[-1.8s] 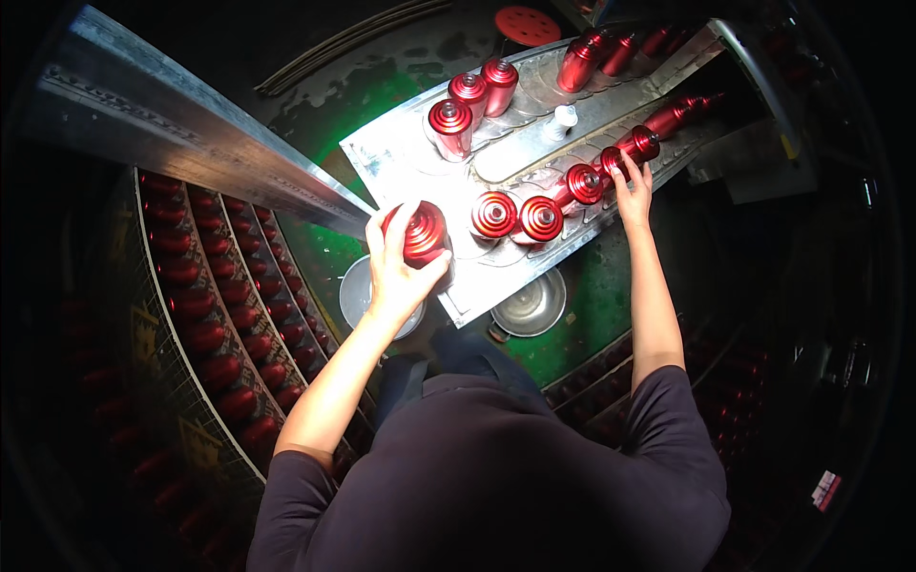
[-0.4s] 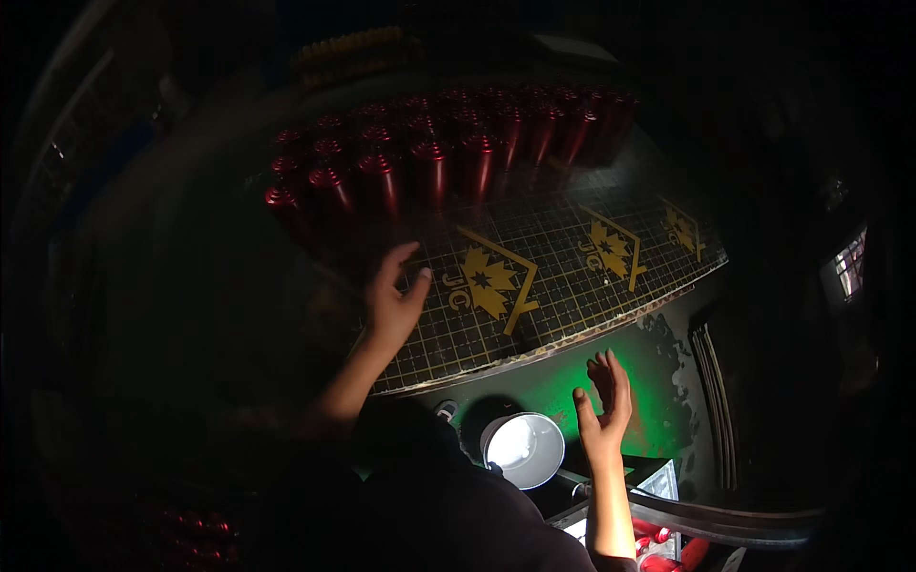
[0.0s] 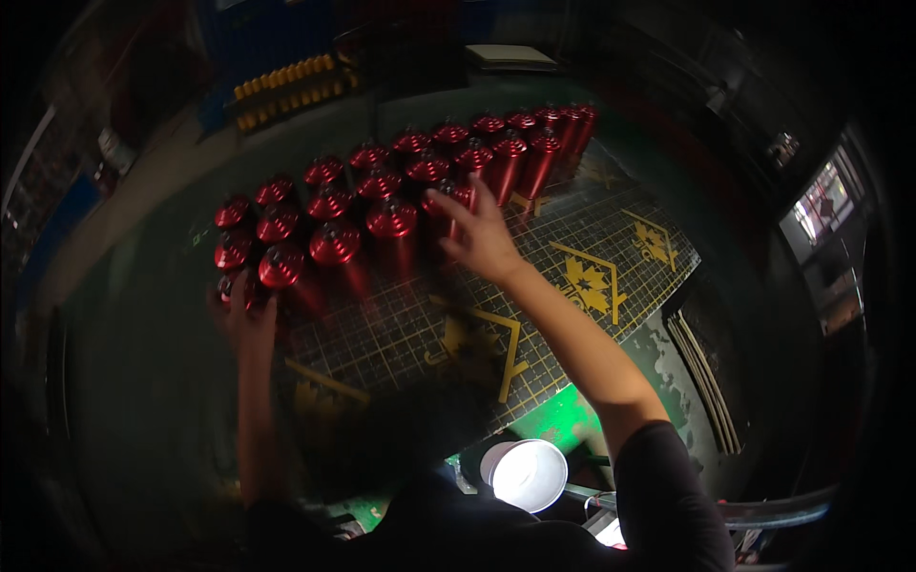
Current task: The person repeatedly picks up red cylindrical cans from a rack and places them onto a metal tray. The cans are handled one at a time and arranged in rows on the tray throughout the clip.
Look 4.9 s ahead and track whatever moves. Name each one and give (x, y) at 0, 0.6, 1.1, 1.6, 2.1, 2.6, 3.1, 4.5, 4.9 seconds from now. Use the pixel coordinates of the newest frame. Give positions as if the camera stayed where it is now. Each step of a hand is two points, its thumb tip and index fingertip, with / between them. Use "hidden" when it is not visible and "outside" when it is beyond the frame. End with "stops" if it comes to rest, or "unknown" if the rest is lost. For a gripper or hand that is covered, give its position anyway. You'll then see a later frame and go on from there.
red metal can: (245, 296) (251, 322) (572, 450) (590, 500) (602, 508) (590, 541) outside hidden hidden
red metal can: (448, 214) (500, 240) (649, 533) outside outside outside outside hidden hidden
left hand: (273, 300)/(247, 268) (246, 317)/(220, 291) (523, 423)/(550, 376) (589, 479)/(574, 504) (593, 484)/(584, 516) (599, 501)/(594, 508) outside/(671, 561) outside unknown
right hand: (452, 242)/(441, 191) (468, 268)/(476, 223) (631, 546)/(671, 522) outside outside outside outside outside outside/(739, 557)

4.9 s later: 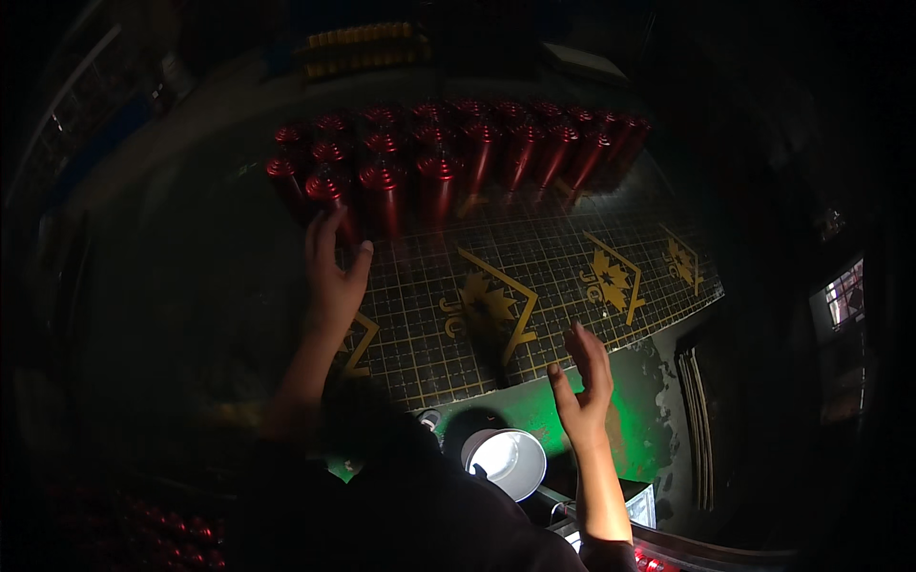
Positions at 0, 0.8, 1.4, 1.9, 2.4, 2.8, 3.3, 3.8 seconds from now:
red metal can: (334, 204) (334, 209) (486, 322) (551, 487) (560, 482) (560, 486) (551, 491) (539, 488)
red metal can: (438, 187) (447, 186) (615, 486) outside outside outside outside outside
left hand: (364, 248)/(345, 213) (340, 211)/(331, 184) (460, 305)/(469, 254) (575, 467)/(570, 481) (573, 469)/(554, 502) (571, 473)/(550, 509) (565, 478)/(548, 507) (553, 480)/(539, 504)
right hand: (550, 368)/(569, 330) (424, 209)/(429, 172) (587, 500)/(636, 486) outside outside outside outside outside

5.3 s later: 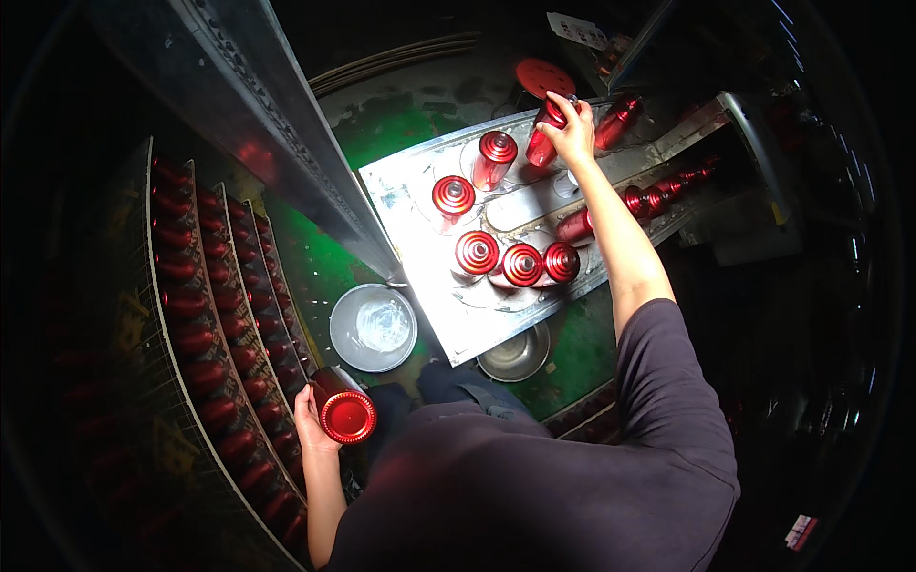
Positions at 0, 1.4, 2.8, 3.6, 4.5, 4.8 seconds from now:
red metal can: (342, 406) (430, 283) (607, 78) (519, 138) hidden hidden
left hand: (304, 387)/(320, 380) (447, 332)/(400, 236) (409, 380)/(374, 342) (381, 432)/(346, 411) (145, 525)/(130, 538) (154, 534)/(140, 543)
right hand: (543, 125)/(553, 92) (433, 338)/(411, 216) (594, 67)/(634, 66) (513, 131)/(542, 117) (152, 360)/(102, 326) (105, 474)/(73, 473)

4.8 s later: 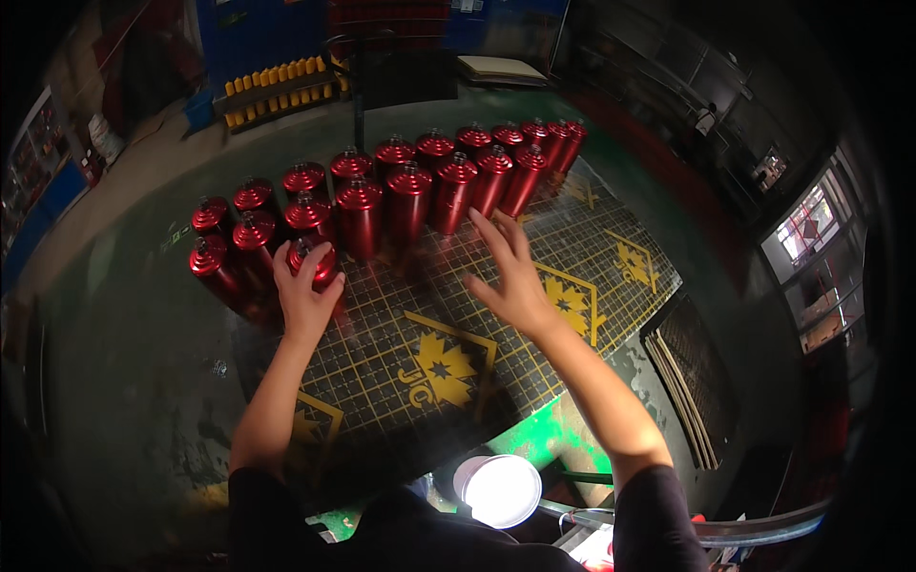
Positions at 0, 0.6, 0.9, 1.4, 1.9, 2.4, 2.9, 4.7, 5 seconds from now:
red metal can: (315, 272) (314, 336) (321, 339) (546, 460) (563, 488) (556, 507) outside hidden hidden
red metal can: (408, 202) (403, 196) (442, 220) (607, 546) outside outside outside hidden hidden
red metal can: (223, 275) (223, 275) (223, 275) (223, 275) (223, 275) (223, 275) (223, 275) (223, 275) (234, 258)
left hand: (337, 279)/(323, 248) (338, 358)/(328, 324) (327, 347)/(320, 317) (538, 451)/(566, 407) (571, 487)/(571, 513) (567, 502)/(562, 527) (612, 562)/(619, 546) (274, 278)/(246, 243) (257, 260)/(239, 232)
right hand: (474, 281)/(479, 215) (390, 215)/(387, 177) (424, 249)/(426, 206) (612, 564)/(657, 538) outside outside outside (479, 393)/(487, 340) (374, 236)/(361, 186)

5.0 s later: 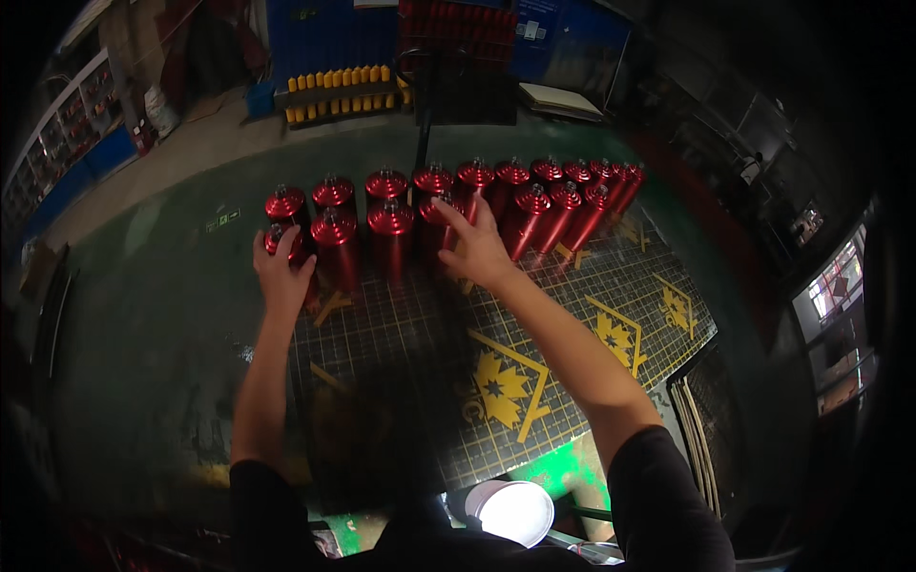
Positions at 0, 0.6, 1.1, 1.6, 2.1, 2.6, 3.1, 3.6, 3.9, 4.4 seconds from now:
red metal can: (288, 253) (284, 288) (576, 514) (579, 543) (571, 550) outside outside outside outside hidden
red metal can: (438, 226) (501, 287) outside outside outside outside outside outside outside hidden
left hand: (312, 257)/(297, 226) (293, 287)/(277, 258) (582, 478)/(601, 448) (585, 533)/(560, 562) (583, 537)/(562, 559) outside outside outside outside (589, 541)/(601, 514)
right hand: (444, 252)/(439, 198) (483, 312)/(499, 266) outside outside outside outside outside outside outside outside/(616, 568)

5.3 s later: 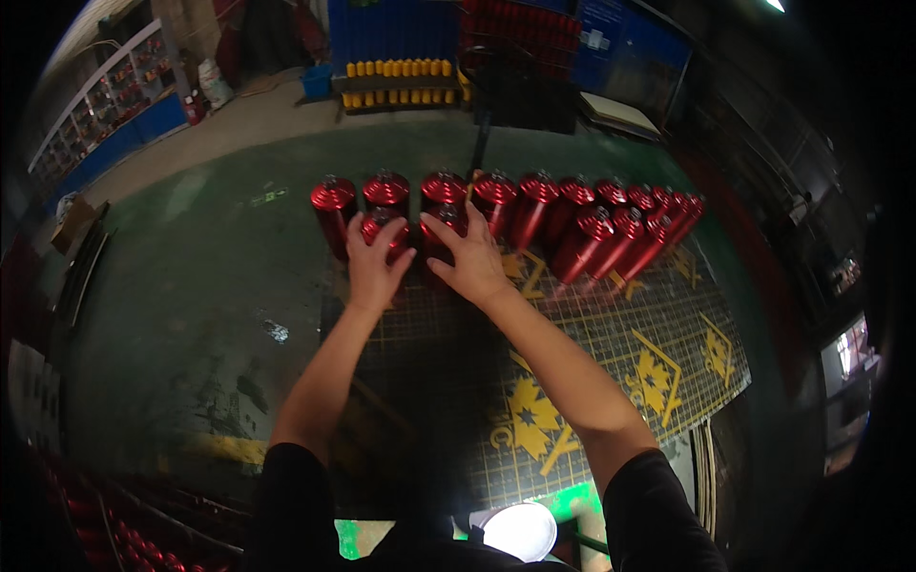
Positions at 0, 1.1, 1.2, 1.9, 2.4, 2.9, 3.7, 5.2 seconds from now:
red metal can: (384, 237) (580, 564) outside (566, 569) outside outside hidden hidden
red metal can: (442, 235) outside outside outside outside outside hidden hidden
red metal can: (336, 213) hidden hidden hidden hidden hidden hidden (352, 259)
red metal can: (582, 245) hidden hidden hidden hidden hidden hidden (602, 282)
left hand: (409, 253)/(398, 220) (617, 542)/(629, 527) (603, 555)/(595, 564) (580, 567)/outside outside outside outside/(625, 569) (345, 248)/(336, 221)
right hand: (437, 263)/(427, 215) outside outside outside outside outside outside (565, 295)/(588, 261)

